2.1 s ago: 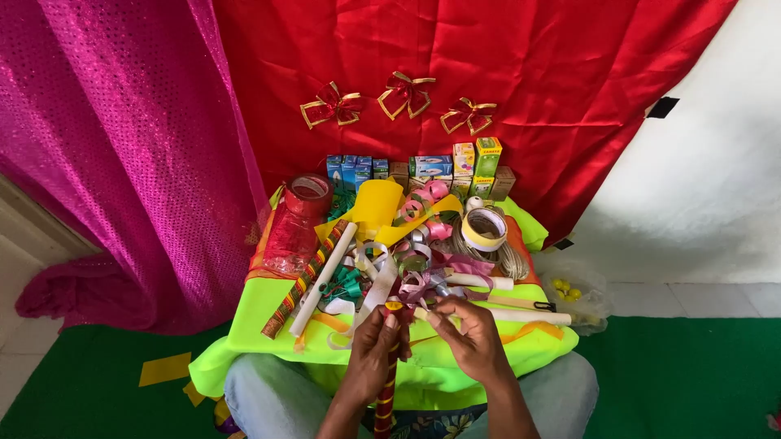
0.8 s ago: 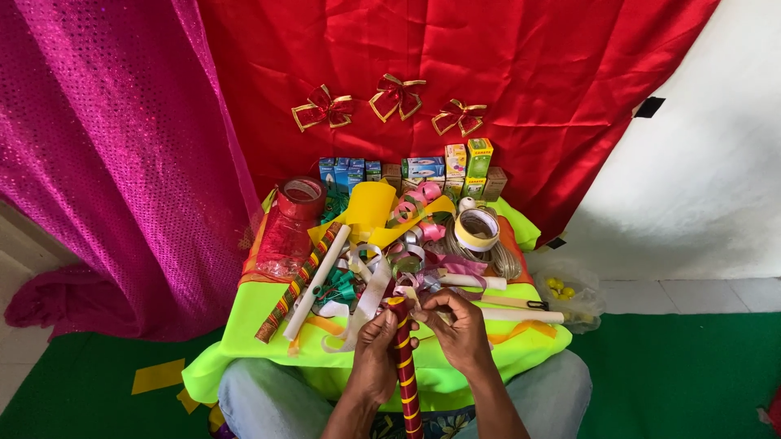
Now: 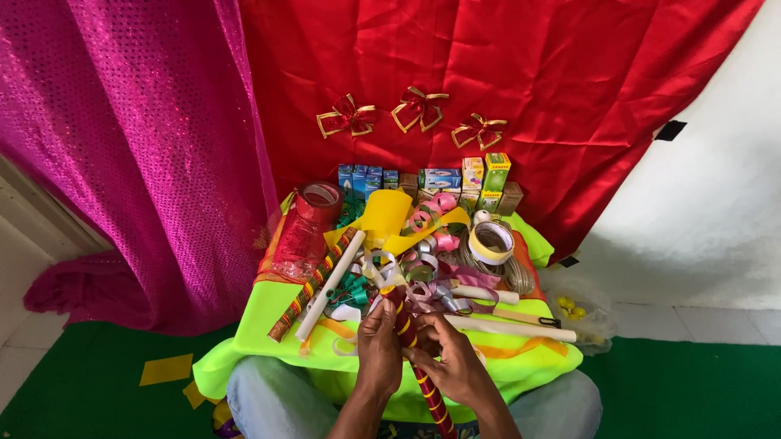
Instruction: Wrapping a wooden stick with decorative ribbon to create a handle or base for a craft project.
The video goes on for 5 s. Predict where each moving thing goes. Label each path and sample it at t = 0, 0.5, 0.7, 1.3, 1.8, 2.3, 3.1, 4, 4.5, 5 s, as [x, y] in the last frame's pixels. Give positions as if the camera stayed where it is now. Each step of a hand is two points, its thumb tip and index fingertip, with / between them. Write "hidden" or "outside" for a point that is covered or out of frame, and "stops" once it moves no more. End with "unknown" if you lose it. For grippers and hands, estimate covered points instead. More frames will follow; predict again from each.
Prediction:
maroon stick with yellow spiral stripes: [420, 365] [441, 353] [442, 352] [445, 342] [443, 342] [443, 342] [443, 340] [449, 348] stops
thin pale pink ribbon: [405, 306] [395, 308] [396, 313] [396, 319] [394, 321] [391, 319] [394, 321] [393, 322] [393, 326] [377, 332]
left hand: [391, 301]/[410, 297] [386, 301]/[388, 298] [395, 302]/[391, 298] [393, 299]/[392, 298] [391, 301]/[389, 295] [389, 299]/[389, 299] [390, 301]/[390, 295] [390, 301]/[388, 301] [392, 307]/[400, 306] [385, 312]/[391, 290]
right hand: [403, 350]/[409, 325] [423, 333]/[426, 317] [422, 332]/[427, 316] [421, 337]/[426, 320] [422, 336]/[426, 319] [421, 338]/[426, 321] [420, 336]/[426, 319] [424, 338]/[426, 318] [422, 340]/[426, 325] [419, 346]/[420, 326]

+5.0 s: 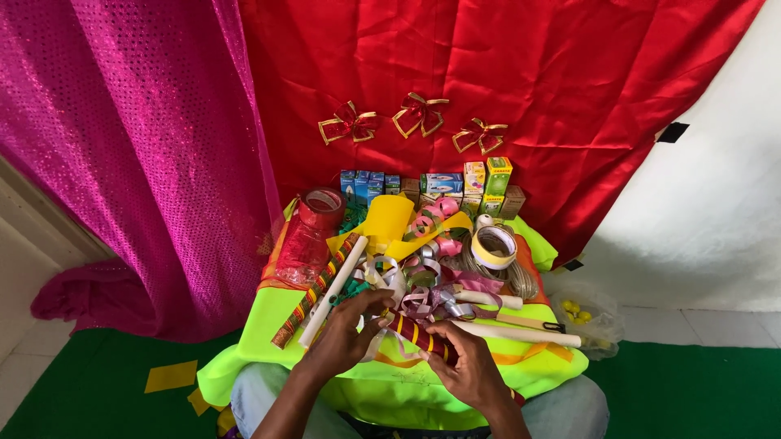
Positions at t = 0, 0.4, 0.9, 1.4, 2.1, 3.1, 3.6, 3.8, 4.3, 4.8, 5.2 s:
maroon stick with yellow spiral stripes: [449, 356] [449, 357] [450, 358] [442, 358] [462, 342] [462, 331] [458, 334] [458, 334] [456, 350] [443, 357] [444, 357]
thin pale pink ribbon: [379, 338] [379, 340] [379, 341] [403, 328] [426, 315] [414, 284] [423, 286] [422, 287] [417, 288] [409, 287] [408, 288]
left hand: [388, 317]/[394, 295] [390, 327]/[396, 314] [389, 324]/[396, 315] [411, 325]/[410, 301] [437, 329]/[430, 328] [406, 273]/[411, 256] [421, 284]/[422, 281] [421, 286]/[418, 296] [416, 283]/[416, 293] [409, 283]/[396, 287] [411, 287]/[409, 278]
right hand: [422, 352]/[423, 331] [422, 352]/[422, 334] [421, 356]/[423, 334] [417, 352]/[413, 307] [442, 330]/[439, 287] [437, 308]/[443, 267] [436, 317]/[439, 276] [438, 316]/[441, 275] [434, 323]/[436, 280] [427, 327]/[427, 282] [426, 326]/[427, 282]

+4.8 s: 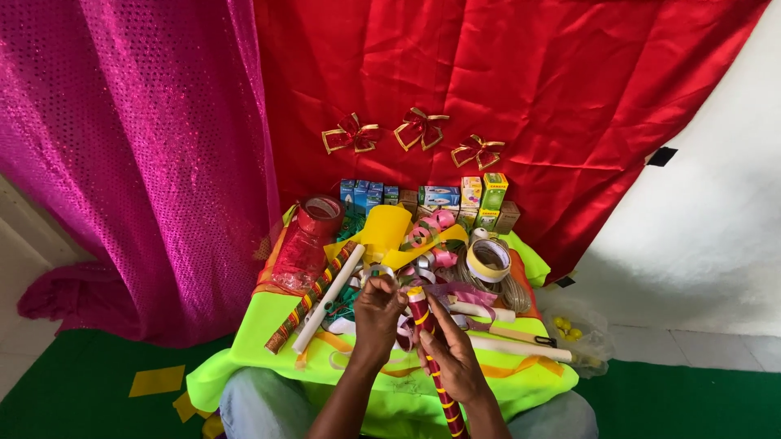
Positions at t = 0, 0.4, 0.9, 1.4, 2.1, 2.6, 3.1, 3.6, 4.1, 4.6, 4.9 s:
maroon stick with yellow spiral stripes: [438, 366] [439, 366] [434, 365] [432, 346] [444, 350] [439, 346] [436, 355] [435, 368] stops
thin pale pink ribbon: [406, 295] [406, 296] [405, 299] [398, 295] [413, 303] [412, 301] [412, 305] [413, 310] [409, 309] [413, 313] [422, 316]
left hand: [407, 291]/[393, 295] [409, 295]/[407, 286] [409, 296]/[416, 291] [401, 294]/[396, 295] [402, 299]/[398, 309] [402, 301]/[399, 311] [402, 302]/[399, 312] [408, 307]/[405, 315] [410, 308]/[408, 318] [411, 314]/[410, 326] [420, 321]/[418, 333]
right hand: [423, 335]/[425, 291] [423, 334]/[424, 291] [418, 337]/[433, 288] [419, 334]/[413, 313] [428, 337]/[422, 311] [437, 331]/[427, 310] [428, 339]/[423, 319] [426, 349]/[421, 323] [425, 346]/[416, 320] [432, 339]/[423, 316] [440, 337]/[431, 315]

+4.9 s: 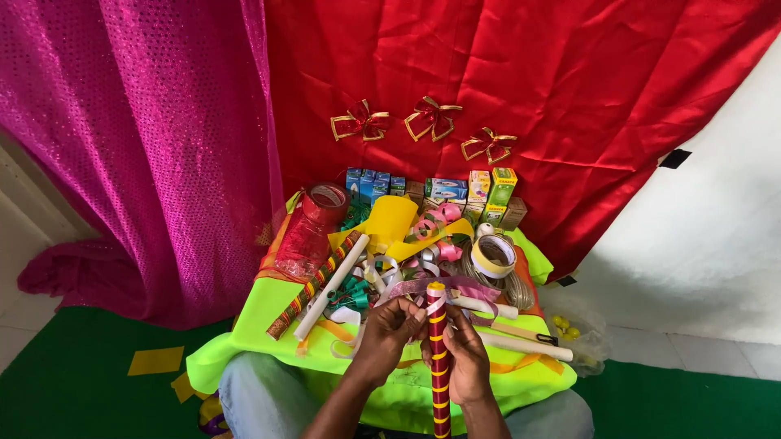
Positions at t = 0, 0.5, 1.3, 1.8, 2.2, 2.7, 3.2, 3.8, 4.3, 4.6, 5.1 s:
maroon stick with yellow spiral stripes: [439, 362] [440, 362] [438, 363] [436, 364] [437, 365] [423, 353] [429, 336] [428, 341] [427, 345] stops
thin pale pink ribbon: [428, 309] [428, 310] [427, 312] [423, 311] [422, 313] [407, 304] [402, 295] [406, 303] stops
left hand: [427, 314]/[423, 326] [426, 315]/[421, 328] [428, 324]/[426, 334] [424, 313]/[422, 326] [423, 317]/[435, 324] [414, 304]/[416, 322] [401, 294]/[408, 299] [403, 300]/[403, 313] stops
right hand: [444, 331]/[436, 308] [446, 331]/[438, 306] [443, 327]/[438, 307] [440, 334]/[429, 305] [441, 335]/[429, 301] [426, 337]/[415, 308] [427, 333]/[418, 322] [432, 334]/[417, 328] [418, 342]/[412, 336] [420, 334]/[411, 330] [426, 334]/[412, 328]

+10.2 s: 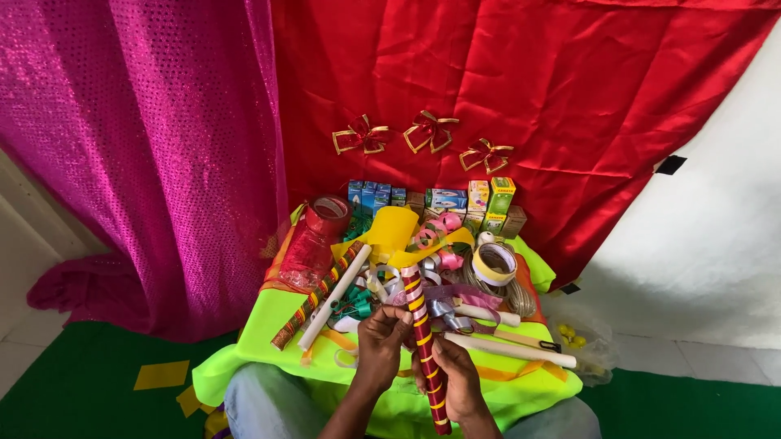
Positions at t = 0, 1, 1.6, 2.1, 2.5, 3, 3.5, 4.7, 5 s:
maroon stick with yellow spiral stripes: [427, 349] [419, 340] [420, 340] [418, 342] [415, 339] [416, 338] [420, 336] stops
left hand: [411, 316]/[411, 322] [407, 313]/[405, 315] [405, 315]/[405, 321] [404, 318]/[404, 322] [400, 313]/[399, 320] [403, 317]/[402, 326] [406, 318]/[404, 321] [410, 320]/[417, 320] [428, 333]/[419, 316]
right hand: [434, 345]/[414, 341] [422, 344]/[410, 343] [426, 345]/[412, 340] [425, 346]/[411, 344] [415, 349]/[408, 345] [418, 349]/[407, 347] [416, 343]/[413, 338] [424, 343]/[414, 348] [426, 340]/[412, 344]

